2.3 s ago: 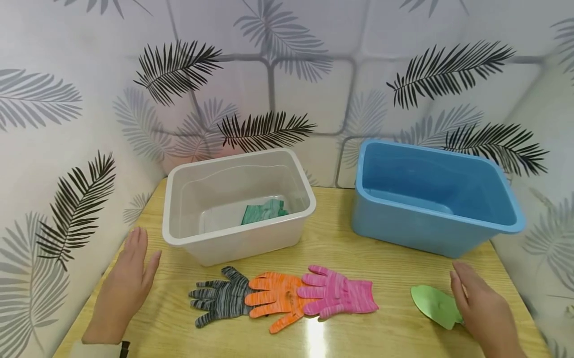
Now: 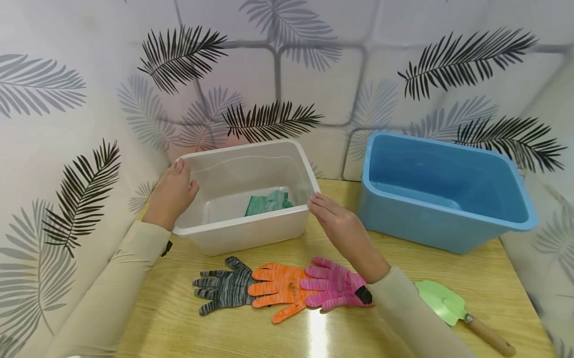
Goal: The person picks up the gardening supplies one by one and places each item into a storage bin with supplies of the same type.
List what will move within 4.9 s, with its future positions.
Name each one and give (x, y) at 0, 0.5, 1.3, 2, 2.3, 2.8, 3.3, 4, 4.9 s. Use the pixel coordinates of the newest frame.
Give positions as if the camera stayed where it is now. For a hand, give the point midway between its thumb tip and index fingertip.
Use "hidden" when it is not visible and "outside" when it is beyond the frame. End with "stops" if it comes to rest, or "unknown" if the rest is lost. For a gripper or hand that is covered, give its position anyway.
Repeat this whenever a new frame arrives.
white plastic storage bin: (244, 196) (245, 196) (256, 195) (265, 199) stops
left hand: (200, 173) (200, 171) (213, 167) (224, 164) (226, 165) (225, 166) (225, 165) (266, 175) (399, 214)
right hand: (312, 209) (312, 210) (317, 220) (321, 232) (321, 235) (321, 235) (321, 236) (415, 210) (502, 189)

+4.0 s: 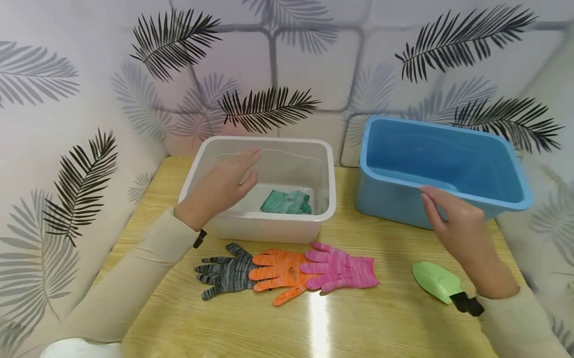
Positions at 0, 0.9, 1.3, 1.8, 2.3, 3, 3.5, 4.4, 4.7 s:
blue plastic storage bin: (439, 174) (439, 174) (439, 174) (438, 173) (438, 174) (435, 175) (429, 178) (418, 186) (416, 187)
left hand: (263, 162) (396, 198) (397, 195) (397, 195) (397, 194) (396, 201) (392, 207) (386, 220) (385, 224)
right hand: (411, 194) (498, 173) (492, 168) (491, 173) (493, 168) (486, 167) (478, 167) (468, 172) (467, 174)

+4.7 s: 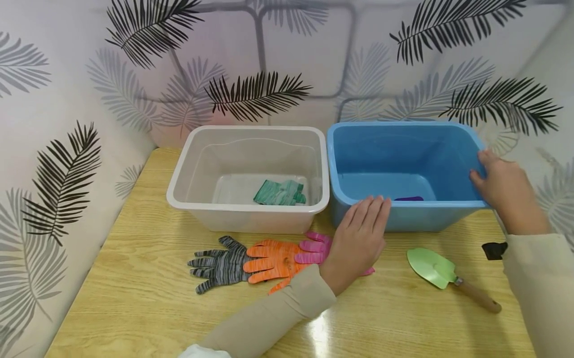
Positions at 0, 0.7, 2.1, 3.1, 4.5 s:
right hand: (463, 161) (463, 165) (464, 165) (427, 163) (360, 258)

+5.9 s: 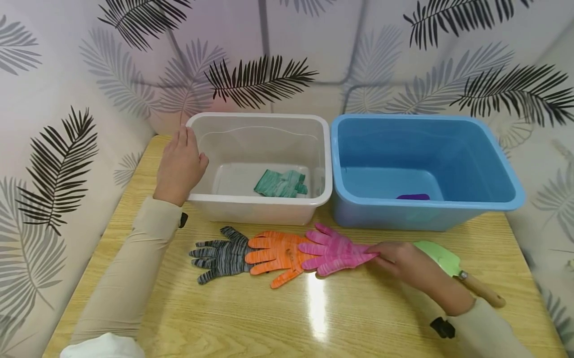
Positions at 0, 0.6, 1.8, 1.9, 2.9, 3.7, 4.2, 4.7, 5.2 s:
pink gardening glove: (337, 251) (332, 253) (320, 247) (315, 244) (281, 146) (264, 135) (250, 136) (247, 138) (247, 147)
right hand: (365, 250) (361, 248) (368, 231) (370, 226) (345, 123) (295, 115) (274, 117) (268, 123) (267, 131)

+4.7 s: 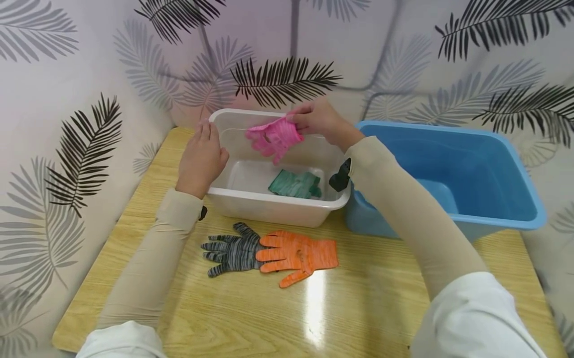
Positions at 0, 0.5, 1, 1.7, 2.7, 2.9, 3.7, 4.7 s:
pink gardening glove: (276, 136) (274, 146) (279, 152) (286, 167) stops
right hand: (290, 124) (288, 132) (291, 136) (292, 130) (291, 129) (290, 128) (305, 97) (343, 214)

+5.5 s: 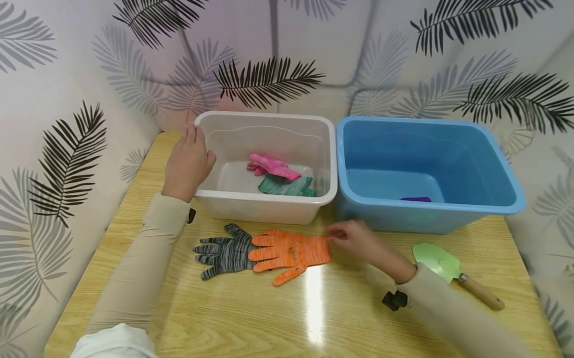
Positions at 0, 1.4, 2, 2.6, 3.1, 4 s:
orange gardening glove: (290, 252) (289, 251) (289, 250) (289, 252) (292, 253) (315, 239)
right hand: (326, 232) (319, 239) (318, 235) (316, 237) (314, 236) (330, 219)

